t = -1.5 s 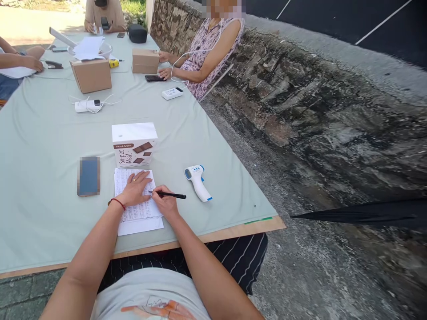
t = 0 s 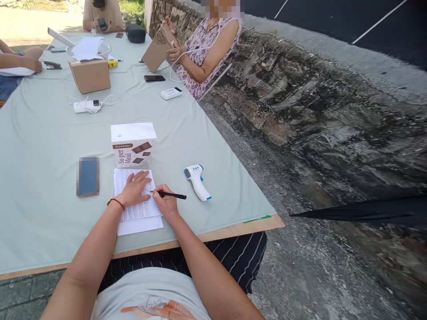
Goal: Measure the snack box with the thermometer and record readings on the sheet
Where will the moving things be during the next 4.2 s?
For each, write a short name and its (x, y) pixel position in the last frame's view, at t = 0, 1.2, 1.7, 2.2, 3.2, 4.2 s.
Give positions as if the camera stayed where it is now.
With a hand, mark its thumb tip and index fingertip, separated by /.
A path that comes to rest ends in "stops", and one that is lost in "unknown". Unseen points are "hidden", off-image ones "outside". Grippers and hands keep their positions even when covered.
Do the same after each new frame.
white Super Meal snack box: (133, 146) hidden (133, 147) (138, 152) (142, 154) (141, 153)
white and blue infrared thermometer: (197, 181) (197, 181) (197, 181) (197, 181) (160, 163) (153, 158)
black pen: (168, 194) (163, 177) (162, 183) stops
right hand: (156, 192)/(156, 194) (162, 187)/(162, 183) (141, 166)/(144, 153) (157, 174)/(162, 159) (156, 174)/(153, 170) (150, 159)/(148, 166)

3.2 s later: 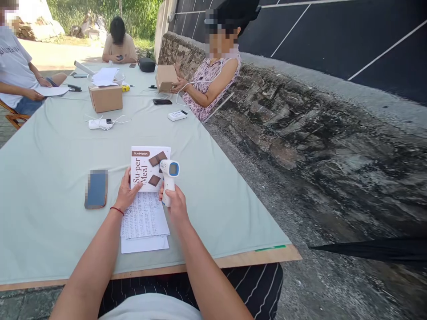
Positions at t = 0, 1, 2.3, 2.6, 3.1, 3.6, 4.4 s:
white and blue infrared thermometer: (169, 180) (162, 175) (161, 175) (161, 175) (162, 176) (162, 176) (200, 198)
right hand: (165, 190)/(161, 185) (159, 175)/(156, 181) (159, 176)/(156, 180) (159, 176)/(156, 180) (159, 176)/(157, 181) (159, 177)/(157, 183) (195, 204)/(203, 199)

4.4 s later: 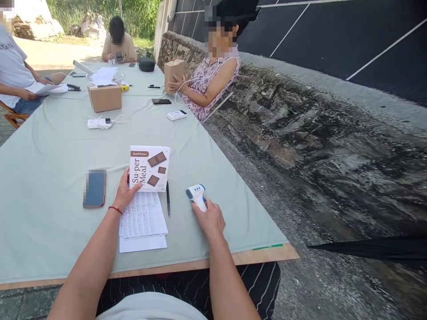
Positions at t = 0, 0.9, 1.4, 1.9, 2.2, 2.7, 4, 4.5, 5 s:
white Super Meal snack box: (149, 169) (136, 161) (128, 156) (137, 161) stops
black pen: (168, 198) (167, 194) (183, 195) (195, 213) (181, 211) (178, 213) (173, 213) (173, 213) (176, 214)
right hand: (194, 203)/(201, 199) (166, 203)/(169, 200) (177, 200)/(179, 203) (181, 206)/(180, 204) (165, 207)/(166, 207) (161, 209)/(160, 210) stops

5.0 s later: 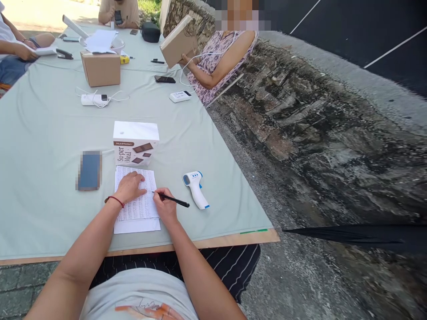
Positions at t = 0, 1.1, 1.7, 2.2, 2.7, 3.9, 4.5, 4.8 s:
white Super Meal snack box: (135, 143) (136, 145) (147, 155) (143, 154) stops
white and blue infrared thermometer: (195, 189) (195, 189) (194, 186) (184, 181) (156, 179) (153, 182) (162, 187) (166, 187)
black pen: (172, 199) (146, 196) stops
left hand: (143, 191)/(143, 183) (126, 167)/(116, 150) (136, 166)/(124, 153) (134, 163)/(122, 152) stops
right hand: (156, 193)/(155, 194) (142, 160)/(147, 150) (179, 177)/(191, 166) (179, 185)/(180, 190) (154, 183)/(151, 187) (149, 185)/(149, 190) (157, 190)/(156, 194) (161, 192)/(158, 193)

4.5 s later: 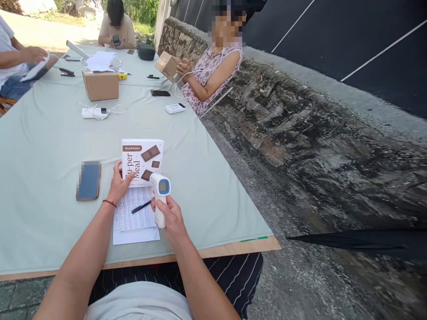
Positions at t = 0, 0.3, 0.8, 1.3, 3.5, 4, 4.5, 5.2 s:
white and blue infrared thermometer: (160, 196) (164, 196) (165, 197) (167, 196) (201, 201) stops
black pen: (143, 205) (143, 205) (143, 205) (143, 205) (165, 194) (178, 205) (170, 207) (168, 207)
left hand: (134, 172)/(123, 161) (134, 172)/(123, 161) (134, 172)/(122, 161) (136, 173)/(128, 164) (128, 171)/(122, 161) (144, 192)/(144, 189) (144, 201)/(146, 194) (144, 201)/(144, 193)
right hand: (156, 199)/(155, 203) (160, 201)/(157, 202) (159, 202)/(159, 203) (162, 201)/(161, 201) (166, 200)/(164, 200) (158, 201)/(159, 200) (155, 203)/(155, 206) (155, 204)/(154, 206)

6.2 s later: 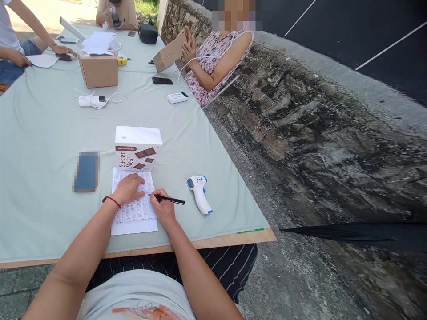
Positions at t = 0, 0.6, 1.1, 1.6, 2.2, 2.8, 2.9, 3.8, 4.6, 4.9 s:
white and blue infrared thermometer: (199, 194) (199, 194) (199, 194) (199, 194) (199, 194) (199, 194) (199, 194) (199, 194) (192, 179) (155, 185)
black pen: (167, 198) (167, 198) (167, 199) (167, 199) (167, 199) (160, 202) (159, 202) (146, 197) stops
left hand: (142, 192)/(142, 184) (142, 192)/(142, 185) (142, 192)/(142, 185) (142, 192)/(142, 185) (142, 192)/(142, 185) (123, 167)/(117, 164) (122, 164)/(110, 154) (134, 168)/(120, 150) (132, 164)/(130, 161) (133, 164)/(130, 161)
right hand: (153, 196)/(152, 198) (153, 196)/(153, 198) (153, 196)/(153, 197) (154, 196)/(153, 198) (154, 197)/(153, 198) (162, 193)/(163, 181) (162, 193)/(161, 180) (160, 194)/(156, 183) (187, 188)/(182, 187) (153, 187)/(149, 191)

